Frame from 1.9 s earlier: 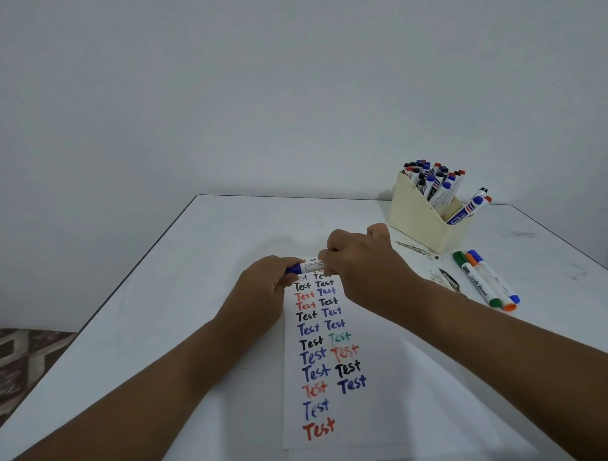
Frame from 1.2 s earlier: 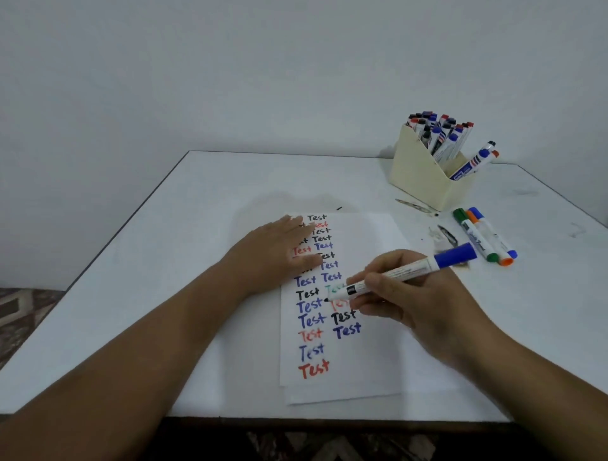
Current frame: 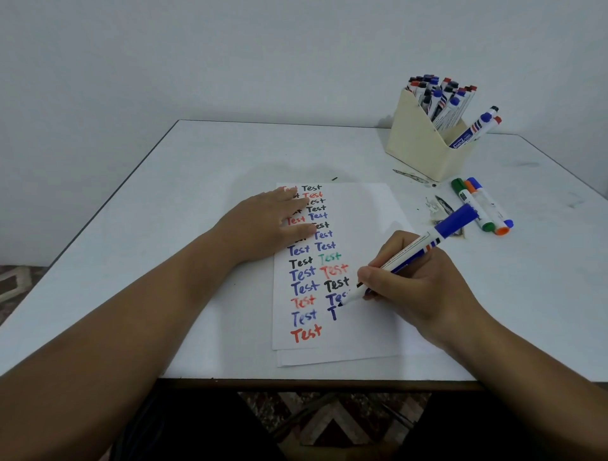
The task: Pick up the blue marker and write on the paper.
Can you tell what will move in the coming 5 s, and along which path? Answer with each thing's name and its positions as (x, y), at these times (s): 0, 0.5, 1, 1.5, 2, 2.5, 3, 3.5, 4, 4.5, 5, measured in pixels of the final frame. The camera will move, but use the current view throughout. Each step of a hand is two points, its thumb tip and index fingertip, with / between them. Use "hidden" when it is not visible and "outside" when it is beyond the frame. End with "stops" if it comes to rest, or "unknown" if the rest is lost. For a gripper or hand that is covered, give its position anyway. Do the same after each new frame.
blue whiteboard marker: (407, 257) (408, 258) (412, 257) (418, 254) (384, 179) (327, 206) (350, 162) (343, 169) (330, 183) (331, 187) (491, 85)
blue marker cap: (456, 221) (451, 220) (456, 220) (459, 219) (374, 134) (324, 164) (281, 190) (283, 192) (283, 193) (290, 199) (458, 114)
left hand: (313, 226)/(307, 195) (313, 226)/(306, 195) (313, 226)/(306, 196) (313, 226)/(307, 196) (317, 229)/(297, 170) (314, 213)/(318, 188) (289, 196)/(290, 153) (292, 197)/(291, 175) (279, 197)/(293, 193) (303, 203)/(297, 180) (317, 217)/(302, 181)
right hand: (356, 272)/(368, 273) (357, 278)/(371, 279) (361, 276)/(375, 278) (364, 275)/(377, 275) (381, 197)/(372, 183) (335, 208)/(332, 204) (349, 173)/(349, 169) (338, 182)/(337, 172) (321, 190)/(322, 183) (323, 192)/(326, 184) (502, 73)/(513, 55)

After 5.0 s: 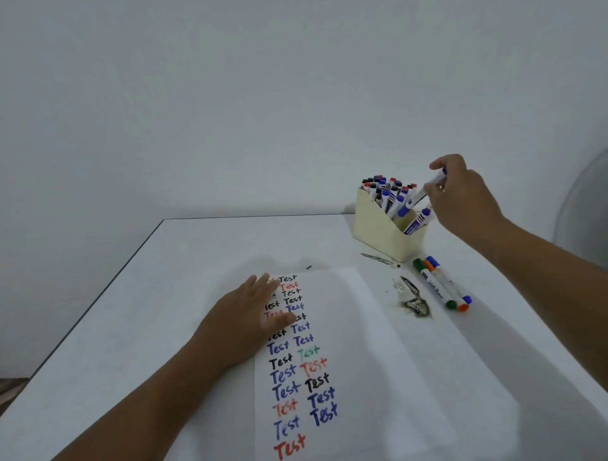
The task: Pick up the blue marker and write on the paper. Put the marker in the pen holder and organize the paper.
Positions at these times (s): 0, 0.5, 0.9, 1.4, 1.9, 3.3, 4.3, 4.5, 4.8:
blue whiteboard marker: (422, 193) (413, 209) (375, 215) stops
cream pen holder with markers: (389, 226) (389, 226) (389, 226) (389, 226) (389, 226) (389, 225) (378, 223) stops
bunch of green, orange and blue markers: (442, 283) (442, 283) (442, 283) (436, 275) (391, 272) (344, 243) stops
left hand: (294, 312)/(278, 275) (293, 313)/(280, 279) (294, 312)/(280, 279) (292, 314)/(279, 282) (293, 313)/(278, 282) (291, 313)/(279, 281) (292, 313)/(279, 281) (292, 310)/(276, 279) (284, 306)/(255, 284)
right hand: (429, 182)/(434, 169) (408, 207)/(411, 185) (407, 215)/(417, 183) (426, 276)/(428, 258) (392, 290)/(385, 274) (402, 243)/(443, 223) (362, 245)/(403, 240) (349, 286)/(362, 266) (369, 333)/(376, 317)

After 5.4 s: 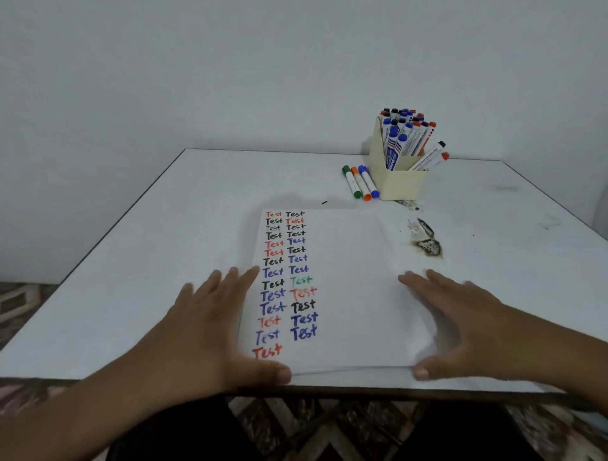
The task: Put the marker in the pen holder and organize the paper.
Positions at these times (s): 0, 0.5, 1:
white paper sheets with writing: (330, 282) (305, 272) (278, 223)
left hand: (293, 375)/(259, 258) (266, 356)/(246, 263) (240, 271)/(238, 228)
right hand: (412, 375)/(397, 274) (359, 346)/(360, 262) (312, 267)/(322, 224)

